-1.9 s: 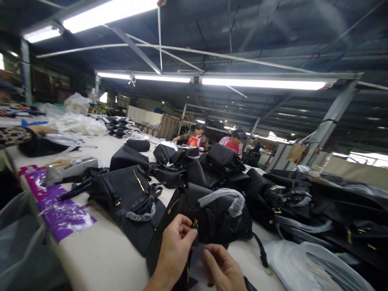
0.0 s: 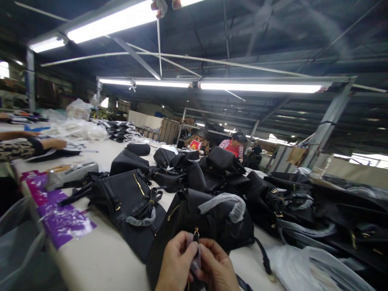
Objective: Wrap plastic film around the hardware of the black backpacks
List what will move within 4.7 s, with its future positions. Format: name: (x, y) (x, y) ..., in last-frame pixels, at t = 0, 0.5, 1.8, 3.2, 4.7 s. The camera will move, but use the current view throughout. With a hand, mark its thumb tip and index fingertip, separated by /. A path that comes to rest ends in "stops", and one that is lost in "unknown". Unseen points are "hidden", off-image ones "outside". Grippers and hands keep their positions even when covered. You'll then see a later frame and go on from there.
small piece of plastic film: (196, 255) (197, 255) (193, 246) (189, 242) (191, 235)
left hand: (202, 240)/(196, 248) (201, 237)/(197, 248) (198, 237)/(195, 237) (190, 243)/(188, 242) (189, 231)/(191, 240)
right hand: (199, 244)/(199, 246) (202, 240)/(198, 242) (196, 235)/(191, 237) (193, 229)/(189, 237) (193, 228)/(191, 234)

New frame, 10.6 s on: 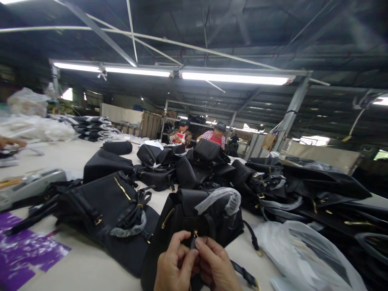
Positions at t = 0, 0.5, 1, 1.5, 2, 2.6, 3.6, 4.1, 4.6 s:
black backpack with gold zippers: (194, 228) (194, 230) (194, 231) (195, 232) (194, 230) (192, 232) (192, 229) (198, 233) (198, 238)
small piece of plastic film: (193, 245) (195, 262) (192, 265) (195, 264) (192, 262) (191, 259) (196, 258) (193, 260) (193, 260)
left hand: (194, 247)/(192, 240) (188, 235)/(189, 255) (192, 245)/(188, 260) (194, 252)/(195, 260) (197, 249)/(190, 253) (195, 245)/(186, 251) (195, 240)/(193, 245) (189, 252)/(188, 260) (166, 232)/(168, 230)
right hand: (197, 239)/(196, 249) (197, 239)/(196, 251) (191, 239)/(197, 254) (196, 238)/(197, 256) (196, 243)/(191, 248) (192, 239)/(188, 253) (225, 253)/(223, 261) unknown

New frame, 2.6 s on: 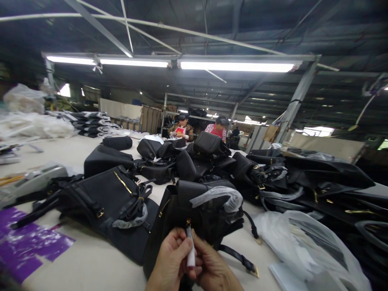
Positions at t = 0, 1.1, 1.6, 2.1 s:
black backpack with gold zippers: (192, 223) (192, 220) (198, 224) (197, 229)
left hand: (194, 235)/(186, 241) (194, 230)/(193, 235) (188, 242)/(187, 249) (166, 223)/(168, 221)
right hand: (192, 230)/(188, 243) (224, 242)/(222, 249) unknown

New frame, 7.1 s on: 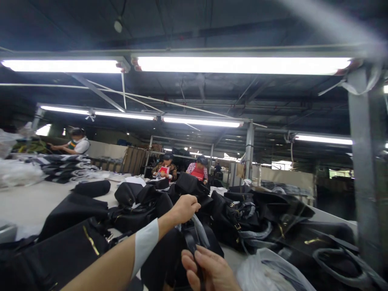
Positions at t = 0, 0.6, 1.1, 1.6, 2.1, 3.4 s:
black backpack with gold zippers: (182, 255) (177, 251) (179, 251) (186, 261) (179, 270) (180, 274)
left hand: (202, 206)/(198, 209) (184, 202)/(182, 206) (189, 205)/(192, 208) (176, 246)/(184, 250) (178, 255)/(173, 263) (183, 264)/(174, 265)

